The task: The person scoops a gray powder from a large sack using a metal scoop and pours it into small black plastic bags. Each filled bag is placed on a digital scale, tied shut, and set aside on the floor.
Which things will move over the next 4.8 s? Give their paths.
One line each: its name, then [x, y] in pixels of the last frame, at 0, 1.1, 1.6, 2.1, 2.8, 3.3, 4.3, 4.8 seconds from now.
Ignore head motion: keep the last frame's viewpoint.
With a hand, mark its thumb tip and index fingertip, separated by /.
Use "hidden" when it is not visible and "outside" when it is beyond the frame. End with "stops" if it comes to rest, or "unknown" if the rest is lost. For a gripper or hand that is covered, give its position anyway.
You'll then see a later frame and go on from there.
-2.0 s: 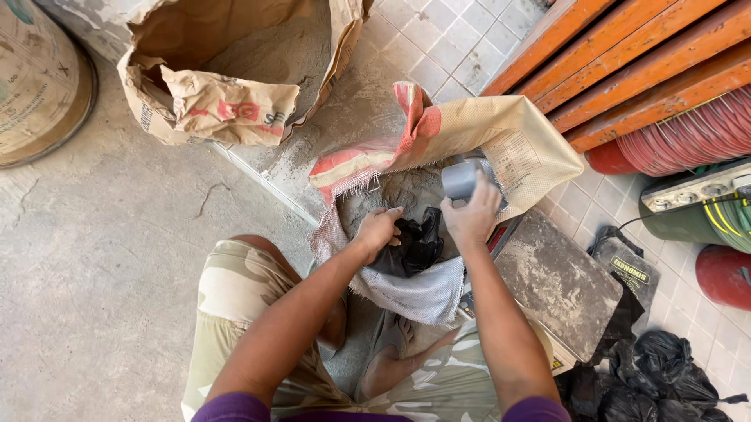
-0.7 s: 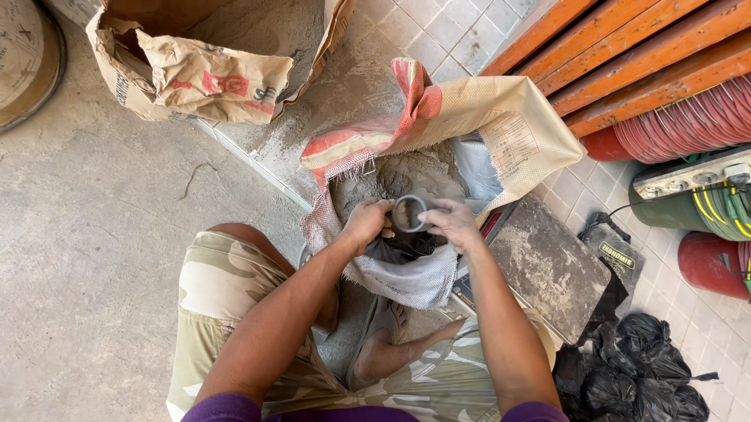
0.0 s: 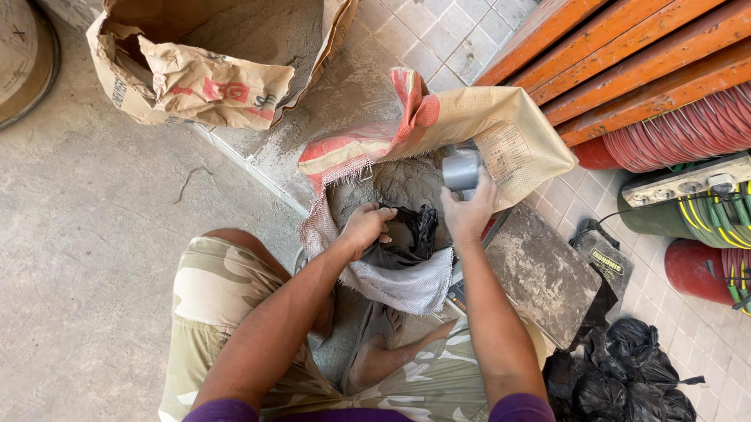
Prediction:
gray cylindrical scoop: [460, 171] [398, 225] [450, 178] [456, 174] [400, 225] [399, 223] [433, 207] [429, 211]
small black plastic bag: [406, 236] [391, 245] [401, 236] [402, 236] [392, 244] [393, 246] [402, 237] [414, 243]
left hand: [393, 210]/[384, 211] [389, 209]/[386, 208] [387, 208]/[385, 210] [389, 215]/[383, 211] [392, 223]/[393, 223] [390, 214]/[388, 213] [392, 231]/[388, 239] [407, 225]/[400, 229]
right hand: [448, 189]/[480, 168] [388, 225]/[405, 220] [441, 196]/[471, 168] [443, 191]/[477, 168] [387, 229]/[414, 220] [402, 222]/[416, 218] [433, 203]/[448, 206] [429, 246]/[433, 248]

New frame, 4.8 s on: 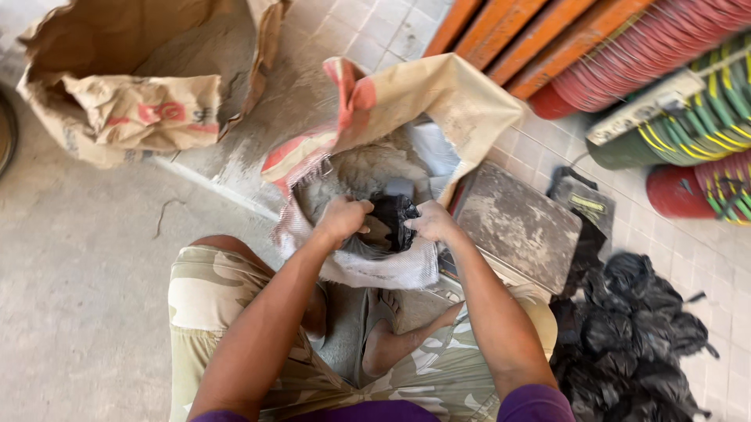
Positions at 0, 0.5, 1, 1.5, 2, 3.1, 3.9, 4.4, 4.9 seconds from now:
small black plastic bag: [388, 223] [500, 224] [556, 228] [547, 227] [551, 225] [539, 238] [525, 242] [527, 234] [531, 237]
left hand: [371, 205]/[369, 211] [509, 187]/[495, 188] [571, 195]/[559, 199] [548, 209]/[543, 211] [554, 215]/[548, 214] [577, 219]/[583, 222] [546, 211]/[547, 215] [541, 197]/[531, 200] [563, 214]/[566, 214]
right hand: [407, 225]/[411, 226] [532, 229]/[535, 233] [580, 239]/[581, 245] [571, 231]/[584, 240] [560, 229]/[584, 233] [535, 235]/[541, 224] [551, 226]/[549, 221] [551, 241]/[562, 246] [559, 218]/[563, 221]

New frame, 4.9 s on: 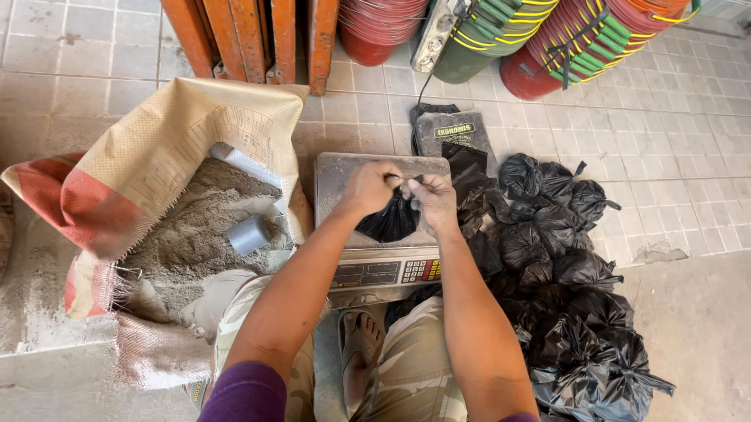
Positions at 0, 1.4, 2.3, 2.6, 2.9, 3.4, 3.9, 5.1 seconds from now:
small black plastic bag: [388, 216] [387, 217] [397, 219] [448, 246] [478, 325] outside outside [486, 419]
left hand: [401, 180]/[405, 178] [398, 180]/[400, 181] [396, 198]/[404, 191] [450, 220]/[457, 214] [484, 301]/[493, 295] [508, 414]/[512, 411] outside [479, 412]/[484, 398]
right hand: [407, 180]/[412, 181] [407, 187]/[411, 187] [404, 205]/[404, 200] [459, 234]/[463, 228] [492, 307]/[496, 305] [510, 421]/outside outside [477, 411]/[509, 411]

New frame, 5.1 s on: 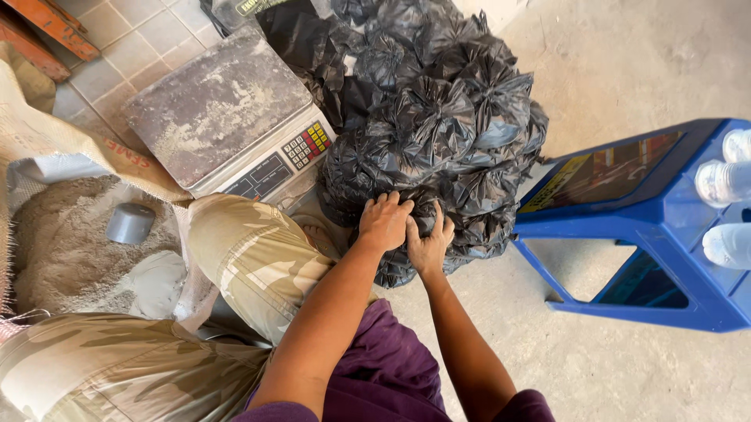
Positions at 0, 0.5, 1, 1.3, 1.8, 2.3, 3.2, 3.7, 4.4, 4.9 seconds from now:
small black plastic bag: hidden hidden hidden hidden hidden [331, 87] [344, 101] [297, 73] [100, 208] [21, 243]
left hand: [408, 219]/[411, 207] [411, 224]/[415, 205] [411, 221]/[415, 195] [411, 201]/[412, 183] [322, 89]/[323, 75] [306, 103]/[307, 81] [311, 105]/[309, 85] [274, 61]/[280, 64] [43, 204]/[42, 207] outside
right hand: [408, 219]/[437, 202] [413, 216]/[441, 198] [418, 204]/[437, 187] [417, 194]/[432, 180] [341, 75]/[354, 73] [323, 101]/[339, 109] [358, 91]/[356, 96] [288, 51]/[290, 56] [63, 194]/[73, 193] [8, 245]/[25, 236]

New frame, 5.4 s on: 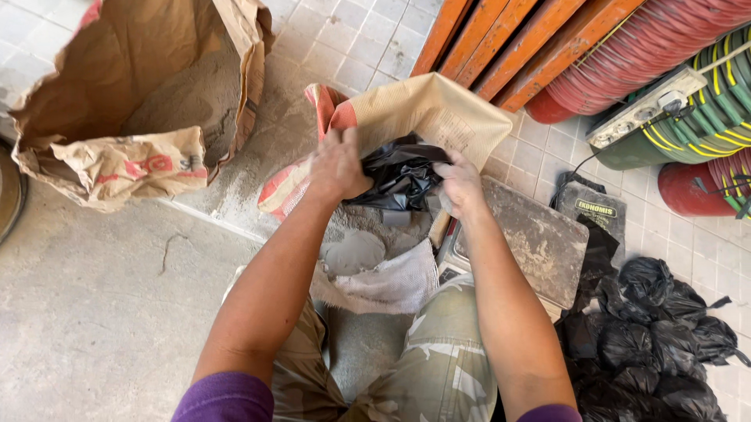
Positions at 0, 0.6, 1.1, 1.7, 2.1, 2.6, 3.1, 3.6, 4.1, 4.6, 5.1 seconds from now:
small black plastic bag: [401, 175] [366, 197] [359, 212] [374, 229] [373, 209] [376, 200] [372, 207] [331, 178] [324, 175] [340, 200] [358, 240]
tan and red woven sack of gray powder: [381, 193] [381, 193] [381, 193] [382, 189] [386, 177] [384, 180] [383, 184] [382, 176] [374, 170] [373, 167] [369, 175]
left hand: [366, 158]/[357, 145] [365, 185]/[364, 177] [351, 189]/[365, 186] [344, 242]/[358, 235] [342, 247]/[342, 246] [359, 229]/[358, 214] [343, 210]/[351, 193] [308, 172]/[300, 156] [297, 175]/[299, 165] [306, 208]/[319, 196] [341, 258]/[334, 222]
right hand: [433, 161]/[433, 151] [372, 201]/[368, 192] [366, 237]/[364, 223] [368, 282]/[372, 282] [380, 248]/[383, 246] [380, 245]/[376, 239] [382, 226]/[396, 207] [350, 214]/[357, 183] [347, 190]/[347, 163] [371, 199]/[366, 173] [384, 244]/[382, 215]

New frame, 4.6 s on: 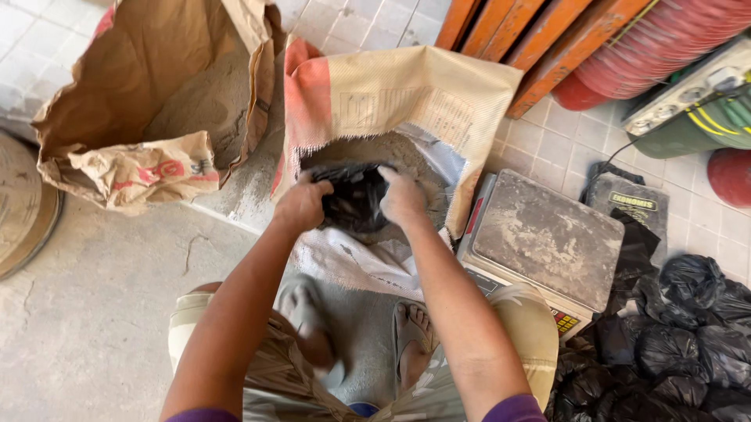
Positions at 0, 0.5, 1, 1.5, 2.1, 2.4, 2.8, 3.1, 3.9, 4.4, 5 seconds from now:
gray cylindrical scoop: [409, 197] [409, 197] [409, 197] [409, 197] [409, 192] [415, 180] [397, 181] [389, 184] [375, 209] [355, 226] [421, 212]
small black plastic bag: [353, 197] [372, 237] [361, 234] [360, 247] [365, 245] [368, 244] [365, 246] [362, 244] [357, 241] [344, 243] [354, 244]
left hand: [318, 205]/[332, 193] [355, 256]/[348, 219] [335, 249]/[343, 233] [327, 252]/[338, 238] [349, 267]/[351, 250] [343, 250]/[352, 238] [336, 243]/[339, 237] [339, 244]/[339, 237] [334, 230]/[340, 215] [326, 229]/[333, 215] [334, 244]/[344, 233]
right hand: [385, 195]/[380, 169] [399, 242]/[397, 211] [357, 259]/[353, 252] [355, 261]/[351, 259] [393, 204]/[421, 185] [402, 195]/[429, 171] [384, 186]/[413, 174] [370, 191]/[396, 180] [379, 210]/[389, 208] [354, 243]/[346, 221] [406, 217]/[438, 211]

